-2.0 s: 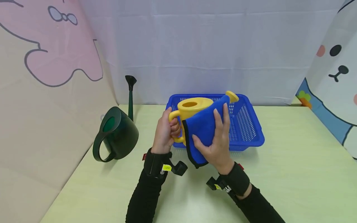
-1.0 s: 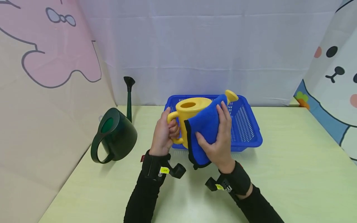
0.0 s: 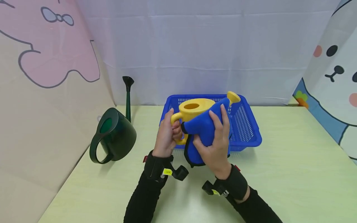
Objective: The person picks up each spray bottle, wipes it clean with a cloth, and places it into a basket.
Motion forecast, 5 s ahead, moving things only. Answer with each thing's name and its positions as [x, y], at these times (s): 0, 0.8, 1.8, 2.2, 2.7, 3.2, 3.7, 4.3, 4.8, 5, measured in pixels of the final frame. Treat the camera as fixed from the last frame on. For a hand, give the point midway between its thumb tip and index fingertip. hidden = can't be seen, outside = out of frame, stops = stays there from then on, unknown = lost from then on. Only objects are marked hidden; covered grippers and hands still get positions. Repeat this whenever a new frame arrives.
right hand: [203, 123] [192, 130] [202, 122] [192, 130] [211, 119] [195, 129] [202, 123] [206, 121] [197, 125] [204, 121]

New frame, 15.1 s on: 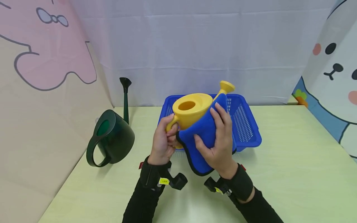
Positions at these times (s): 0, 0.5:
right hand: [205, 122] [213, 116]

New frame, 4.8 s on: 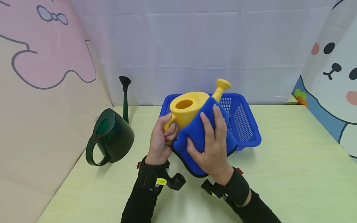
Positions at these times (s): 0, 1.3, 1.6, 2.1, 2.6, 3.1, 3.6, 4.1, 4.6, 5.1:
yellow watering can: [188, 115] [189, 116] [190, 118] [188, 115] [191, 116] [193, 119] [192, 115] [194, 118] [195, 121] [194, 116]
blue cloth with black trim: [201, 136] [207, 134] [211, 134] [203, 137] [207, 135] [212, 134] [204, 138] [210, 136] [214, 137] [208, 137]
left hand: [167, 124] [167, 126] [168, 126] [170, 126] [170, 126] [172, 128] [174, 126] stops
right hand: [195, 127] [206, 120] [215, 113] [194, 130] [204, 123] [219, 114] [197, 129] [215, 119] [228, 113] [214, 122]

